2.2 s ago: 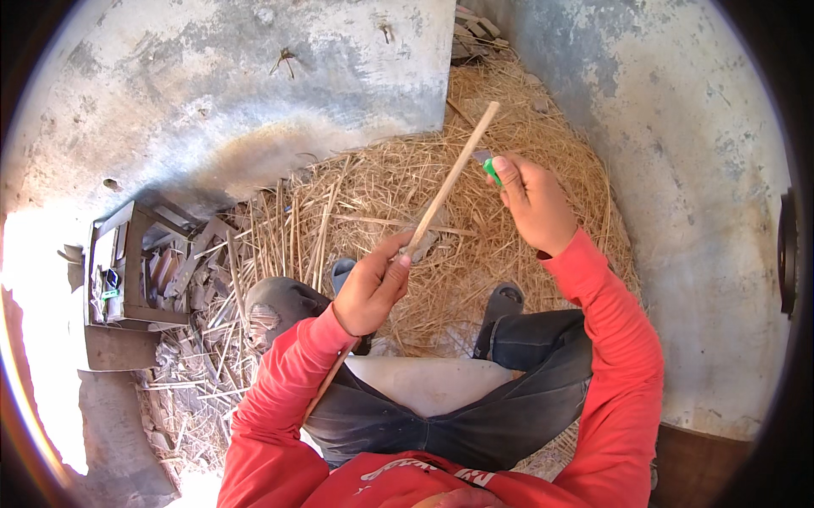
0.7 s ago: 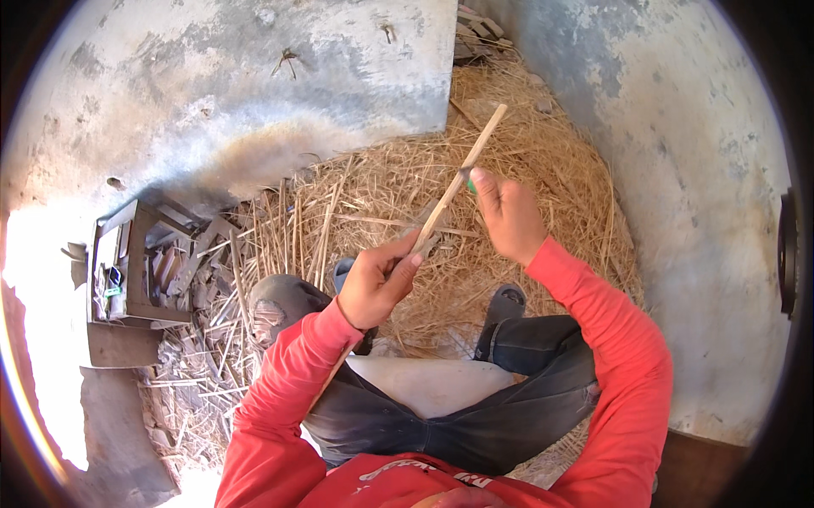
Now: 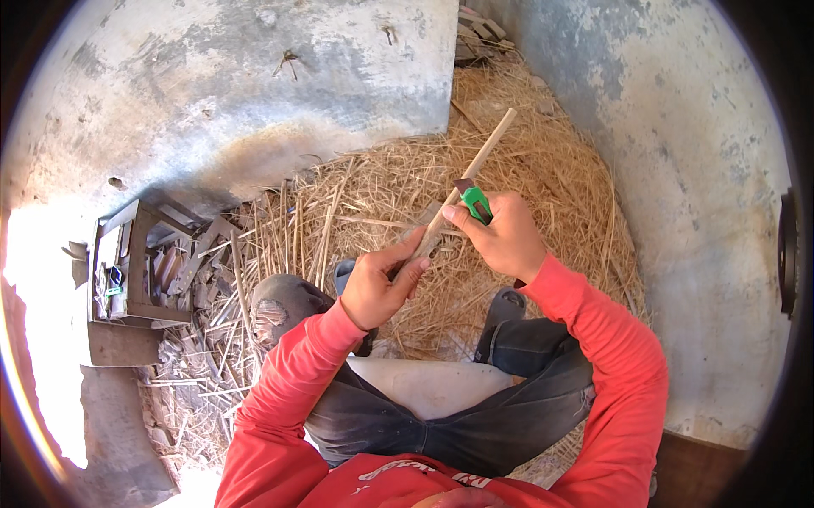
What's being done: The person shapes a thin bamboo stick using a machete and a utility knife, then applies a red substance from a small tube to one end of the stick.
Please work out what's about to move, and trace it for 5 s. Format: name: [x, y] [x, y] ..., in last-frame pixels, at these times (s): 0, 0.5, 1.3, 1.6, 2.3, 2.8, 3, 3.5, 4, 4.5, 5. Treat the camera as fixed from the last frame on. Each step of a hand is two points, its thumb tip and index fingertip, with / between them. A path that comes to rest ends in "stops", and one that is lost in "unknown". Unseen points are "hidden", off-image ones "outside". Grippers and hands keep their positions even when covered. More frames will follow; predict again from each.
thin bamboo stick: [412, 259] [399, 255] [390, 255] [393, 260] [395, 269] [384, 270] [384, 273] [388, 273] stops
green utility knife: [480, 207] [439, 288] [441, 232] [543, 150] [443, 233] [453, 227] [429, 243] [439, 229] [457, 202] [455, 218] [451, 230]
left hand: [426, 265]/[423, 234] [412, 251]/[410, 226] [402, 250]/[406, 229] [395, 263]/[409, 242] [406, 268]/[409, 247] [392, 264]/[410, 250] [392, 262]/[410, 251] [393, 262]/[418, 249] [395, 264]/[419, 245] [403, 263]/[424, 240] [397, 275]/[413, 248]
right hand: [449, 212]/[465, 228] [427, 299]/[428, 288] [428, 232]/[450, 233] [531, 146]/[532, 161] [440, 228]/[463, 238] [440, 233]/[455, 238] [422, 239]/[443, 244] [439, 230]/[448, 227] [444, 216]/[463, 222] [440, 223]/[454, 224] [440, 236]/[462, 244]

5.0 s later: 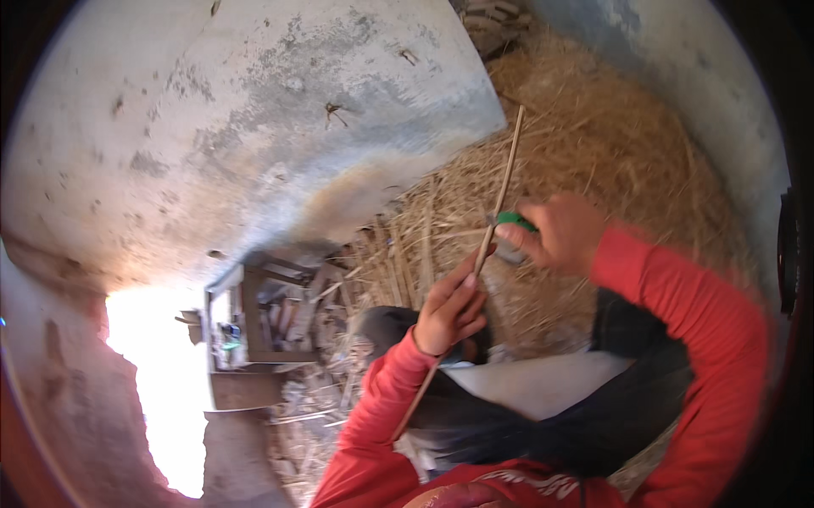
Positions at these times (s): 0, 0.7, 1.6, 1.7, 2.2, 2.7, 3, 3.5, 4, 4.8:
thin bamboo stick: [473, 279] [362, 339] [429, 296] [425, 290] [437, 175] [432, 179] [515, 329] [599, 453] [585, 462] [581, 465]
green utility knife: [516, 222] [523, 206] [527, 164] [528, 159] [529, 135] [520, 130] [597, 153] [737, 369] [712, 361] [712, 359]
left hand: [474, 278]/[488, 249] [495, 258]/[517, 228] [491, 288]/[508, 258] [491, 291]/[509, 258] [511, 278]/[505, 237] [502, 298]/[490, 259] [425, 326]/[428, 302] [420, 403]/[420, 404] [446, 426]/[445, 428] [450, 422]/[449, 421]
right hand: [504, 231]/[534, 233] [524, 208]/[550, 202] [556, 115]/[571, 134] [586, 86]/[595, 117] [516, 147]/[522, 166] [518, 116]/[524, 140] [590, 96]/[589, 121] [757, 329]/[746, 336] [715, 348]/[703, 331] [711, 344]/[695, 335]

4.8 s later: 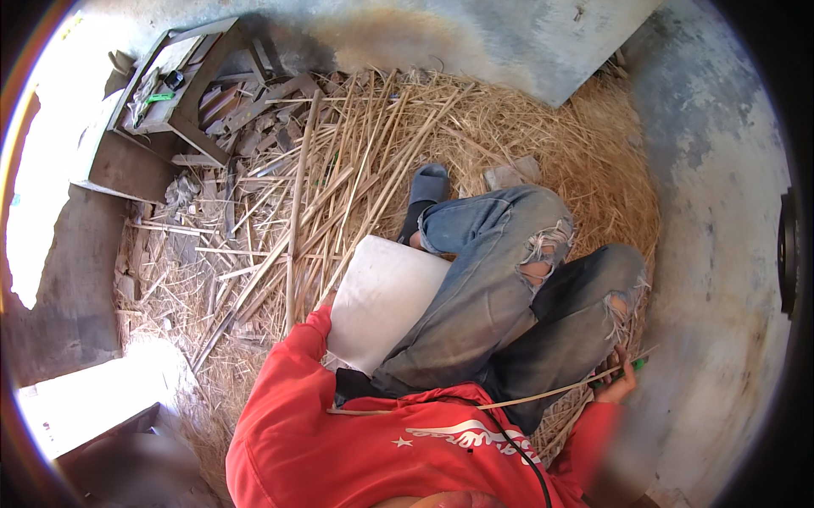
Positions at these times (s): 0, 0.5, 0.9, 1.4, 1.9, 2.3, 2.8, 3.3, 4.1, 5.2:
thin bamboo stick: [509, 403] [526, 394] [619, 482] stops
green utility knife: [628, 370] [652, 389] [573, 350] [514, 401] stops
small translucent tube: hidden [303, 294] [369, 235] [565, 342] [553, 369] [561, 344] [617, 331] [611, 314] [645, 398] hidden
red tube cap: hidden hidden [386, 216] [572, 322] [545, 353] [559, 336] hidden hidden [523, 223] [533, 283]
left hand: [335, 306]/[332, 305] [295, 286]/[293, 279] [346, 247]/[351, 226] [547, 346]/[552, 327] [562, 366]/[552, 342] [578, 327]/[547, 326] [645, 300]/[601, 284] [653, 265]/[595, 262] [536, 169]/[519, 231] [545, 257]/[523, 276]
right hand: [629, 360]/[619, 347] [656, 371]/[646, 381] [563, 361]/[566, 345] [565, 358]/[573, 325] [566, 338]/[533, 377] [573, 354]/[550, 339] [632, 314]/[618, 289] [627, 328]/[611, 300] [649, 402]/[669, 389] outside/[702, 489]

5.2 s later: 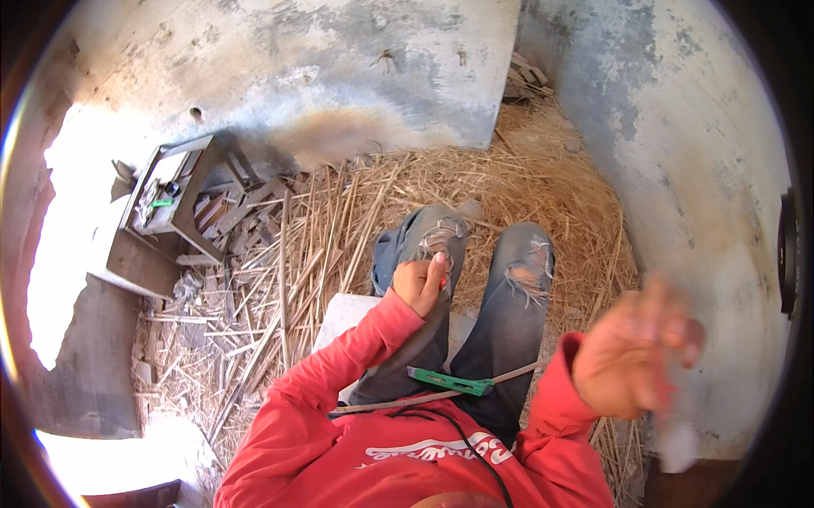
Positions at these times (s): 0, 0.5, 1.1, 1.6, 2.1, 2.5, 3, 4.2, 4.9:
small translucent tube: [672, 425] [727, 439] [601, 320] [412, 442] [464, 397] [589, 423] [685, 423] [525, 436] hidden

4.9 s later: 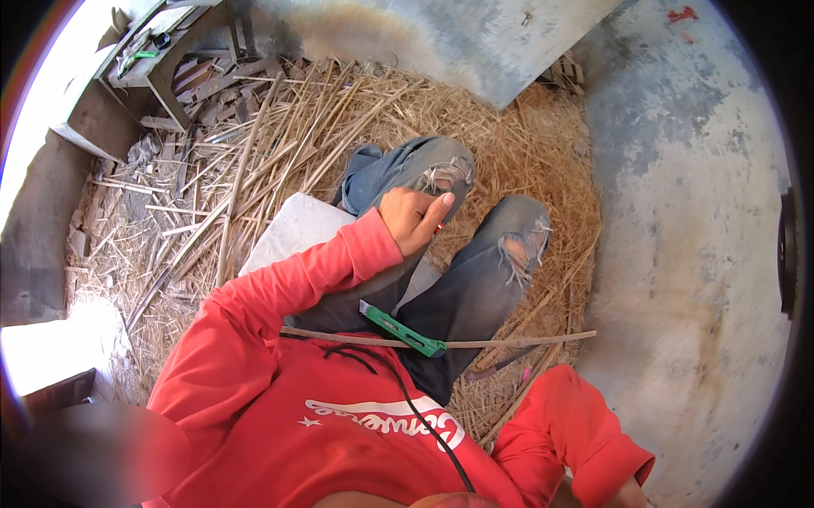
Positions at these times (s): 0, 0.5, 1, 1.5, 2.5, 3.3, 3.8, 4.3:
red tube cap: [440, 227] [438, 228] [414, 217] [409, 214] [433, 227] [433, 223] [433, 223] [449, 224]
left hand: [449, 199]/[430, 225] [448, 200]/[430, 225] [419, 186]/[406, 217] [415, 180]/[400, 213] [444, 197]/[429, 223] [442, 192]/[426, 221] [442, 195]/[432, 220] [440, 192]/[445, 226]
right hand: outside outside [314, 426]/[295, 409] [233, 461]/[212, 438] [724, 355]/[730, 349] [715, 339]/[724, 333] [711, 338]/[721, 334] [615, 346]/[636, 337]

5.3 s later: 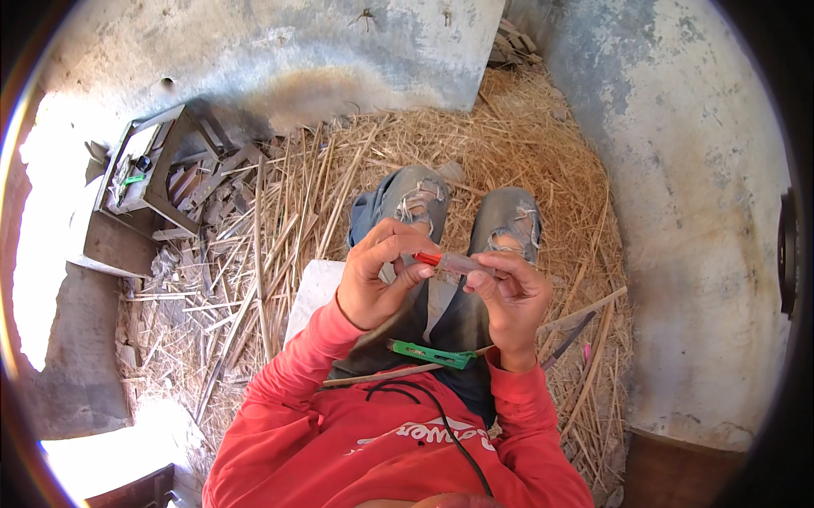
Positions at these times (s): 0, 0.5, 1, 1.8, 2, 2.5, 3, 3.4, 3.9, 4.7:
green utility knife: [430, 354] [430, 354] [430, 354] [430, 354] [430, 354] [430, 354] [430, 354] [430, 354] [430, 354] [415, 365]
small translucent tube: [460, 264] [461, 266] [461, 265] [461, 264] [459, 267] [446, 250] [444, 249] [436, 213] [367, 182] hidden
red tube cap: [427, 258] [428, 254] [428, 253] [428, 255] [425, 254] [428, 222] [426, 215] [405, 181] [358, 158] hidden
left hand: [434, 270]/[428, 251] [426, 265]/[421, 245] [425, 259]/[422, 234] [425, 260]/[425, 233] [419, 258]/[420, 241] [429, 226]/[432, 199] [425, 216]/[428, 199] [405, 176]/[404, 165] [364, 152]/[356, 147] [281, 303]/[278, 306]
right hand: [473, 277]/[481, 259] [473, 281]/[481, 263] [473, 279]/[482, 262] [470, 277]/[478, 262] [463, 281]/[473, 261] [455, 269]/[447, 247] [478, 251]/[438, 247] [485, 243]/[442, 232] [511, 250]/[470, 238] [416, 375]/[421, 361]

